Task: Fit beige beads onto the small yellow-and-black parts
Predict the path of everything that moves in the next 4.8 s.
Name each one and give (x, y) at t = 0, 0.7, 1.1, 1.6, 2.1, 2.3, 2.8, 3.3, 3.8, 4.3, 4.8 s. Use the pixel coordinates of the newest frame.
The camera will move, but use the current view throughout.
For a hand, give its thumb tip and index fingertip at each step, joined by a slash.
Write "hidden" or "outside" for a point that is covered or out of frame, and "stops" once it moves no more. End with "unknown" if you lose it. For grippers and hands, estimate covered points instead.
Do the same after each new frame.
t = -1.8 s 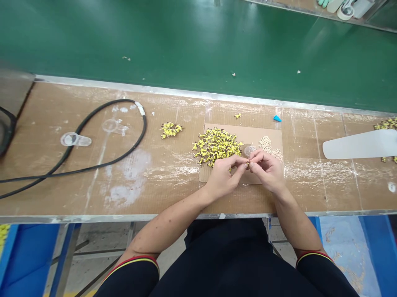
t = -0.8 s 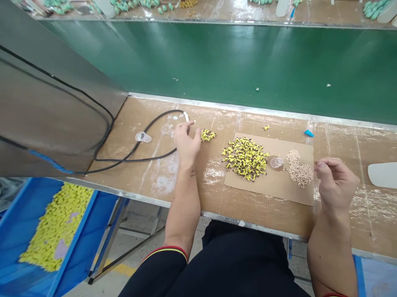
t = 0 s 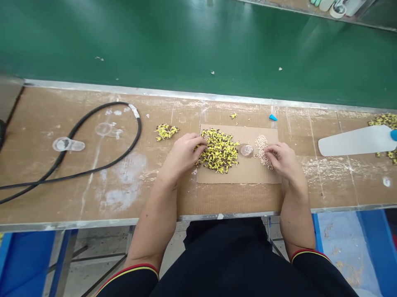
small yellow-and-black part: hidden (194, 146) (194, 138) hidden hidden hidden hidden hidden hidden hidden hidden
beige bead: hidden hidden hidden hidden (253, 166) (247, 168) (245, 168) (245, 168) (245, 169) (244, 170) (253, 160)
left hand: (204, 146)/(208, 148) (197, 148)/(198, 147) (195, 140)/(198, 136) (212, 148)/(215, 150) (246, 168)/(246, 169) (246, 168)/(246, 171) (245, 170)/(246, 174) (243, 167)/(244, 172) (241, 167)/(243, 168) (243, 170)/(243, 172) (236, 162)/(241, 162)
right hand: (266, 153)/(263, 156) (269, 151)/(266, 153) (269, 152)/(266, 154) (269, 152)/(266, 150) (255, 165)/(258, 157) (248, 169)/(251, 160) (247, 168)/(246, 168) (246, 166)/(242, 168) (246, 166)/(243, 170) (246, 170)/(244, 173) (255, 160)/(253, 164)

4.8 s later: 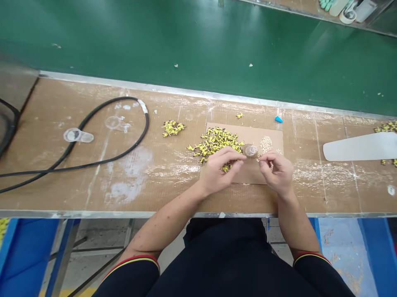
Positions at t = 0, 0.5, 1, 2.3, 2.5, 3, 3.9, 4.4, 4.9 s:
small yellow-and-black part: hidden (231, 144) (233, 146) (248, 166) (248, 167) (247, 168) (248, 164) (247, 164) (246, 167)
beige bead: (258, 160) (258, 150) (256, 150) hidden hidden hidden hidden hidden hidden
left hand: (242, 161)/(246, 162) (235, 149)/(232, 141) (233, 149)/(236, 143) (252, 167)/(250, 162) (252, 166)/(250, 161) (251, 167)/(248, 161) (246, 165)/(249, 162) (245, 166)/(252, 163) (244, 167)/(251, 160)
right hand: (260, 161)/(258, 164) (260, 151)/(257, 153) (258, 151)/(257, 153) (254, 164)/(253, 167) (252, 165)/(251, 167) (251, 164)/(250, 168) (249, 163)/(249, 168) (248, 166)/(250, 171) (247, 167)/(248, 172)

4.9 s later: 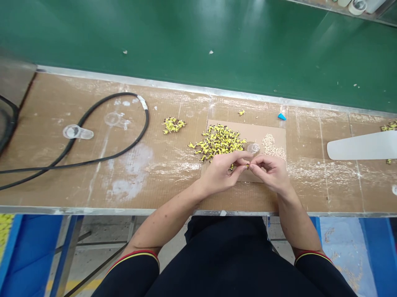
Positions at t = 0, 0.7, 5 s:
left hand: (246, 166)/(253, 159) (247, 167)/(253, 160) (192, 150)/(195, 147)

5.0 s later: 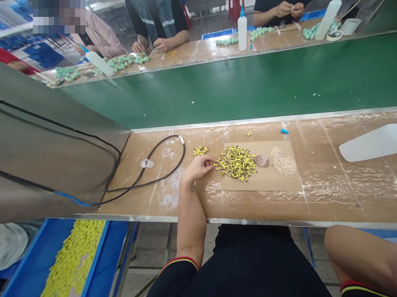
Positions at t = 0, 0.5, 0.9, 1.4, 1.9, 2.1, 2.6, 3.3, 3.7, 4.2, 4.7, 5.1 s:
small yellow-and-black part: (215, 163) (215, 164) (215, 164) (214, 155) (225, 156) (225, 156) (225, 156) (225, 156) (223, 156) (223, 155) (223, 155) (232, 158)
left hand: (214, 167)/(216, 164) (214, 167)/(215, 165) (213, 167)/(214, 167) (214, 158)/(211, 160) (225, 158)/(222, 161) (224, 158)/(221, 162) (224, 157)/(221, 161) (222, 158)/(221, 161) (222, 158)/(221, 160) (222, 156)/(226, 154) (223, 157)/(224, 156) (232, 160)/(233, 159)

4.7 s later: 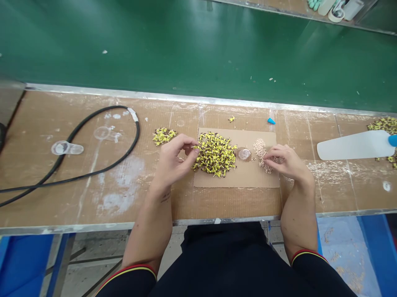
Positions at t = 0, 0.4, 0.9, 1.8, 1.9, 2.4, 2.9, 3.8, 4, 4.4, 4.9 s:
small yellow-and-black part: (197, 148) (208, 152) (224, 164) hidden hidden hidden (224, 154) (230, 160) (235, 164) (236, 167) (239, 168)
beige bead: hidden hidden hidden (258, 164) (253, 165) (239, 172) (250, 153) (248, 159) (246, 165) (243, 168) hidden
left hand: (197, 150)/(197, 149) (209, 156)/(209, 154) (226, 167)/(224, 167) (233, 172)/(239, 170) (235, 172)/(239, 177) (238, 171)/(240, 174) (223, 157)/(228, 150) (232, 164)/(231, 161) (238, 168)/(235, 164) (239, 170)/(238, 167) (235, 166)/(231, 164)
right hand: (265, 160)/(264, 164) (267, 159)/(266, 163) (268, 157)/(267, 161) (259, 162)/(259, 167) (254, 165)/(254, 169) (242, 171)/(239, 176) (253, 154)/(251, 158) (252, 159)/(250, 163) (248, 165)/(247, 168) (243, 168)/(243, 170) (241, 165)/(243, 168)

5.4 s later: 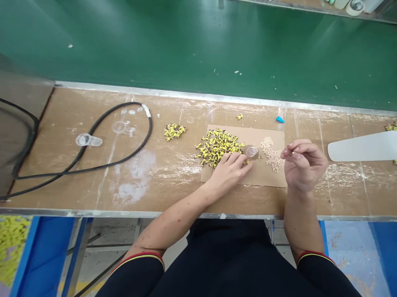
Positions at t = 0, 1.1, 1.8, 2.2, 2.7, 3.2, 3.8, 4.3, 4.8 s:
small yellow-and-black part: (249, 163) hidden (246, 165) (245, 165) (244, 165) (243, 165) (242, 166) (239, 161) (171, 129)
left hand: (243, 168)/(251, 165) (245, 174)/(246, 177) (246, 167)/(242, 161) (246, 168)/(241, 160) (243, 168)/(247, 169) (241, 168)/(236, 159) (239, 167)/(236, 165) (241, 165)/(236, 156) (167, 133)/(171, 131)
right hand: (292, 152)/(293, 156) (279, 155)/(281, 156) (249, 167)/(248, 170) (248, 166)/(246, 169) (246, 167)/(247, 170) (245, 166)/(245, 170) (244, 165)/(245, 170) (254, 167)/(253, 158) (289, 146)/(289, 147)

